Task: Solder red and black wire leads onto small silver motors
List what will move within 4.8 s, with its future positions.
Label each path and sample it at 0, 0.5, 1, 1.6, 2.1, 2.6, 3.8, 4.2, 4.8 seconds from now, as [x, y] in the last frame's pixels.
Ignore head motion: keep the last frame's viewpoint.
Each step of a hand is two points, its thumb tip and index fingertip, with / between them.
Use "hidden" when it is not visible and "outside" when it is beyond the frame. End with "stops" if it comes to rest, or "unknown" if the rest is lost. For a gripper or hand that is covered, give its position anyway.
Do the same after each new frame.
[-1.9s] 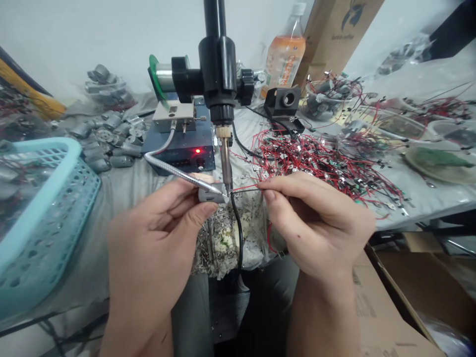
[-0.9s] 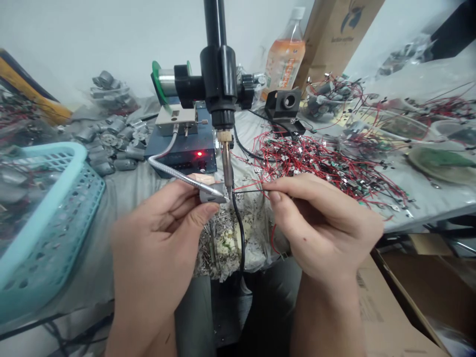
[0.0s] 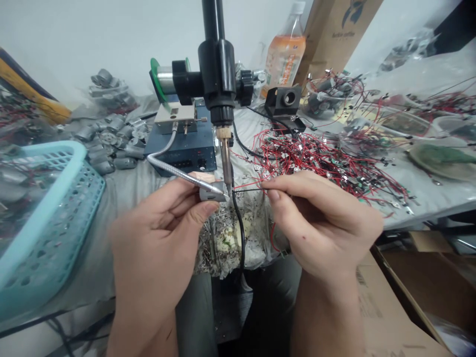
left hand: [213, 198]/[216, 178] [213, 197]/[216, 176] [213, 197]/[217, 179] [211, 198]/[217, 179] [211, 199]/[216, 182] [213, 200]/[214, 184] [211, 203]/[210, 184] [210, 205]/[210, 186] [217, 200]/[214, 186]
right hand: [273, 190]/[259, 191] [271, 192]/[261, 192] [270, 191]/[259, 192] [271, 190]/[259, 191] [269, 190]/[257, 191] [270, 192]/[257, 193] [272, 191]/[258, 194] [274, 193]/[260, 192] [279, 180]/[268, 183]

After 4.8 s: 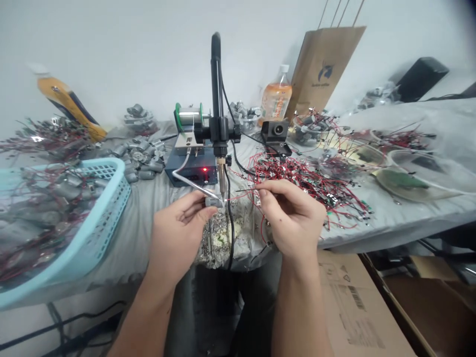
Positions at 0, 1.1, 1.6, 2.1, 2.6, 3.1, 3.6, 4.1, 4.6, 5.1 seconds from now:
left hand: [217, 203]/[216, 192] [209, 210]/[214, 196] [210, 207]/[214, 197] stops
right hand: [261, 190]/[252, 191] [260, 194]/[251, 191] [255, 198]/[248, 198] [259, 199]/[252, 200] [257, 198]/[249, 200] [254, 198]/[248, 201] stops

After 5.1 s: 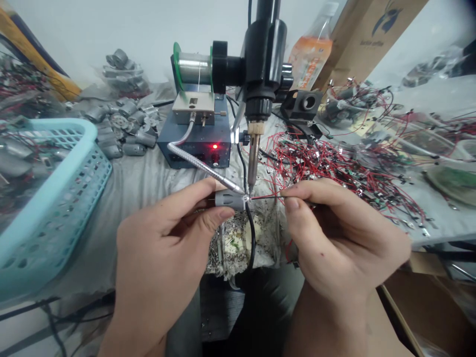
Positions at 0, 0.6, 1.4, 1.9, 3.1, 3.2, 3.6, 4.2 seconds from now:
small silver motor: [230, 200] [231, 200] [230, 201] [230, 201] [230, 207] [229, 206] [230, 207] [224, 235]
red and black wire lead assembly: [276, 196] [276, 196] [274, 197] [274, 197] [272, 205] [271, 204] [272, 207] [277, 227]
left hand: [222, 201]/[227, 188] [222, 201]/[227, 189] [221, 201]/[227, 189] [218, 203]/[226, 190] [219, 208]/[234, 202] [218, 208]/[233, 201] [221, 208]/[233, 202] [215, 223]/[228, 229]
right hand: [286, 198]/[281, 202] [287, 197]/[278, 200] [287, 197]/[278, 202] [285, 199]/[279, 204] [281, 205]/[280, 213] [279, 207]/[277, 214] [280, 204]/[276, 210] [286, 218]/[285, 227]

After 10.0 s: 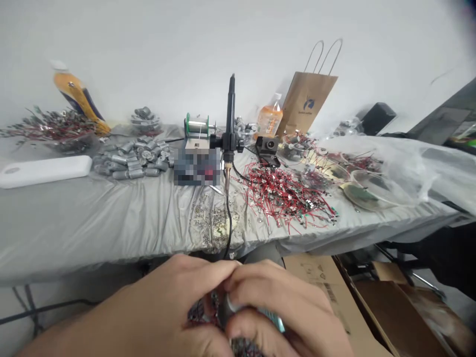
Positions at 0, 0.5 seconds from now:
small silver motor with attached leads: [227, 309] [181, 346]
left hand: [242, 332]/[243, 300] outside/[197, 342]
right hand: [229, 321]/[221, 317] outside

